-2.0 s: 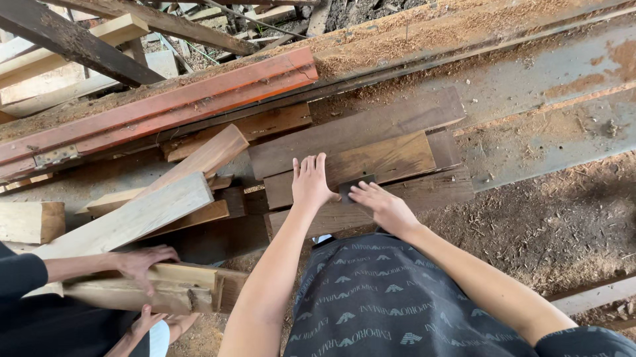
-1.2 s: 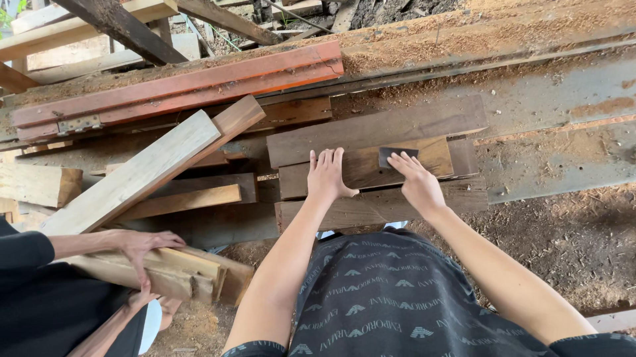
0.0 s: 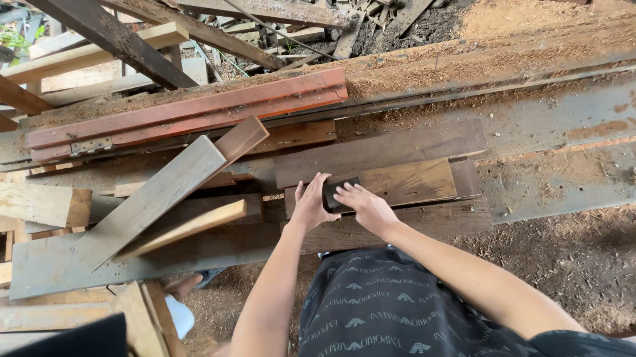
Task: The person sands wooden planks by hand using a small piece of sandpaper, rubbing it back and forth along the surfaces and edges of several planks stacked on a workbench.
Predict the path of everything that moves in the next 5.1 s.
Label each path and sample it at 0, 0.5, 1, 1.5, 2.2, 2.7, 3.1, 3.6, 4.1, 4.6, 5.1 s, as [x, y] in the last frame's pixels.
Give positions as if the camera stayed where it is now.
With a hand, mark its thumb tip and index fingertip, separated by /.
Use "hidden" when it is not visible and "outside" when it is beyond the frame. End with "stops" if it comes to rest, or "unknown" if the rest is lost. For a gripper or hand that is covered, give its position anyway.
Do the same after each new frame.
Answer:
small dark sandpaper piece: [340, 191] [338, 202] [339, 205] [380, 187] [348, 208] [348, 201] [354, 188] [348, 191] [356, 215] [387, 204] [415, 188]
short brown wooden plank with nail holes: [392, 186] [389, 188] [391, 187] [393, 191] [397, 191] [400, 189] [407, 188] [405, 189] [398, 189] stops
left hand: [339, 220]/[326, 177] [336, 218]/[326, 178] [336, 217]/[327, 176] [341, 225]/[329, 181] [346, 220]/[334, 182] [349, 221]/[336, 181] [352, 222]/[340, 180] [351, 222]/[336, 179] stops
right hand: [361, 205]/[340, 192] [366, 213]/[342, 201] [362, 215]/[337, 205] [398, 205]/[377, 187] [363, 222]/[347, 205] [364, 220]/[350, 196] [364, 209]/[353, 184] [361, 212]/[347, 190] [384, 225]/[365, 203] [410, 224]/[391, 197] [430, 212]/[413, 184]

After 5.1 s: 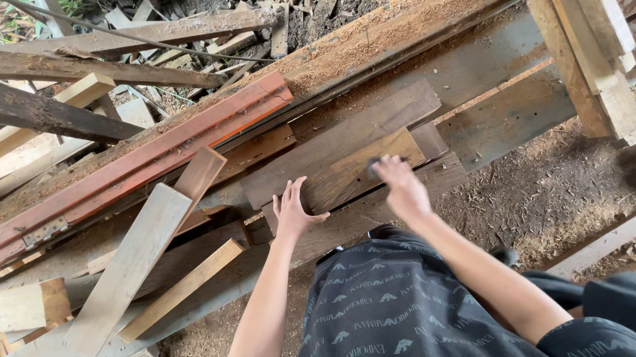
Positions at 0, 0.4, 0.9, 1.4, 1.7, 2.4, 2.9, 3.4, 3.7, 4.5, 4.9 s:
small dark sandpaper piece: [379, 168] [400, 162] [346, 184] [327, 179] [327, 202] [452, 155] [392, 140] [349, 178] [386, 145] [363, 172] [345, 184]
short brown wooden plank with nail holes: [363, 171] [362, 169] [361, 172] [360, 170] [357, 171] [364, 183] [363, 182] [360, 164] stops
left hand: [329, 218]/[303, 178] [328, 217]/[302, 176] [321, 225]/[299, 184] [317, 222]/[297, 181] [323, 226]/[293, 172] [347, 214]/[335, 167] [350, 209]/[335, 174] [333, 183]/[331, 169] [332, 187]/[327, 168] [335, 194]/[326, 168] [336, 194]/[327, 168]
right hand: [399, 186]/[376, 165] [407, 180]/[388, 160] [369, 193]/[345, 176] [346, 198]/[320, 185] [351, 211]/[323, 201] [458, 167]/[454, 152] [409, 157]/[396, 139] [373, 191]/[352, 175] [396, 166]/[380, 145] [385, 182]/[361, 167] [372, 192]/[347, 178]

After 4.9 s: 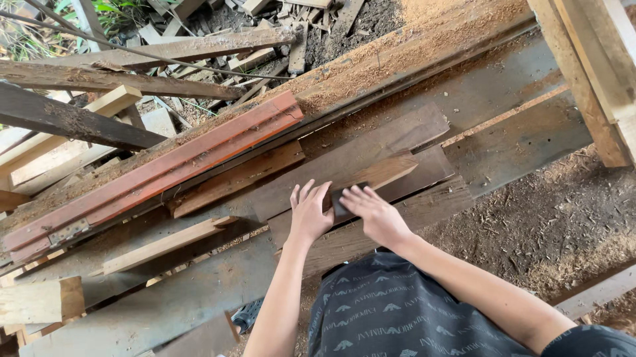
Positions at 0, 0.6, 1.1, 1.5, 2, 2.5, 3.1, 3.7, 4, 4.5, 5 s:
small dark sandpaper piece: [346, 199] [350, 199] [346, 201] [361, 171] [340, 184] [377, 164] [390, 159] [394, 160] [328, 199] [348, 175] [356, 167]
left hand: [336, 209]/[329, 183] [336, 210]/[330, 184] [335, 212]/[327, 183] [314, 221]/[302, 200] stops
right hand: [372, 209]/[348, 194] [376, 208]/[351, 193] [373, 207]/[347, 193] [377, 189]/[357, 171] [353, 204]/[334, 184] [382, 181]/[368, 163] [395, 176]/[384, 155] [395, 177]/[382, 158] [354, 208]/[335, 194] [366, 193]/[345, 176] [366, 187]/[346, 167]

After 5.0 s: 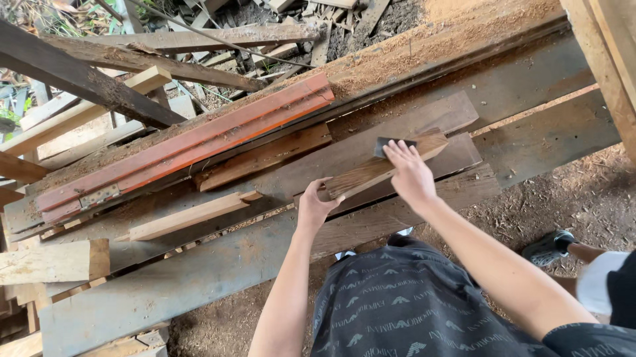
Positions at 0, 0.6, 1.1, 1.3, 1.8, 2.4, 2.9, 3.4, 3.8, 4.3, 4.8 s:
small dark sandpaper piece: [390, 148] [480, 140] [503, 157] [502, 153] [444, 152] [410, 154] [420, 149] [427, 145] [407, 170] [379, 176] [365, 177]
short brown wooden plank with nail holes: [386, 167] [386, 164] [385, 165] [391, 181] [387, 184] [376, 189] [376, 191] [378, 188] [379, 190] [382, 186] [391, 178]
left hand: [342, 197]/[328, 177] [346, 197]/[332, 177] [345, 198]/[336, 180] [344, 202]/[340, 195] [344, 202]/[337, 203] [357, 224]/[327, 184] [356, 226]/[329, 186] [356, 226]/[329, 187] [356, 226]/[329, 187] [353, 226]/[328, 184] [350, 226]/[329, 186]
right hand: [398, 168]/[379, 148] [494, 147]/[483, 130] [511, 167]/[509, 155] [510, 160]/[509, 147] [452, 160]/[448, 148] [422, 170]/[410, 151] [425, 171]/[411, 150] [433, 168]/[419, 148] [424, 183]/[405, 164] [396, 195]/[377, 177] [381, 198]/[360, 184]

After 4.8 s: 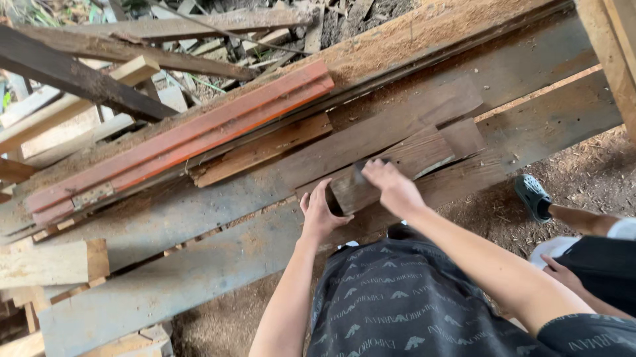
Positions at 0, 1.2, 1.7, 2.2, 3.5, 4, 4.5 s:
small dark sandpaper piece: [365, 170] [407, 179] [392, 181] [353, 188] [405, 144] [419, 131] [408, 141]
right hand: [382, 190]/[360, 176] [422, 195]/[408, 177] [410, 196]/[393, 179] [380, 193]/[359, 176] [415, 168]/[398, 148] [426, 152]/[408, 137] [422, 159]/[401, 143]

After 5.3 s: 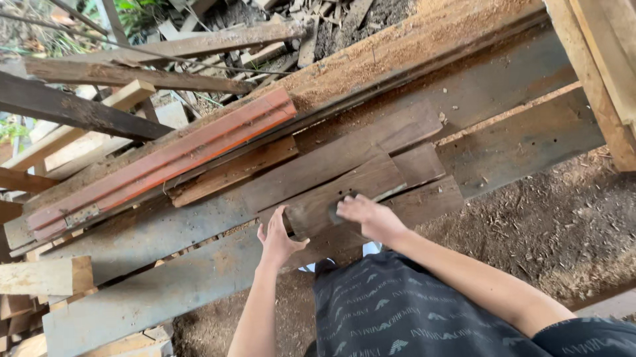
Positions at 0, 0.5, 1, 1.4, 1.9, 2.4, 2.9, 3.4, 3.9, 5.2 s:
small dark sandpaper piece: [340, 210] [360, 192] [354, 194] [326, 209] [301, 211] [289, 228] [291, 229] [307, 204] [317, 202] [348, 204]
right hand: [366, 220]/[342, 210] [378, 209]/[356, 193] [373, 206]/[350, 194] [345, 217]/[321, 207] [321, 223]/[299, 216] [313, 231]/[290, 230] [315, 229]/[291, 229] [328, 214]/[303, 209] [336, 211]/[312, 207] [370, 207]/[344, 203]

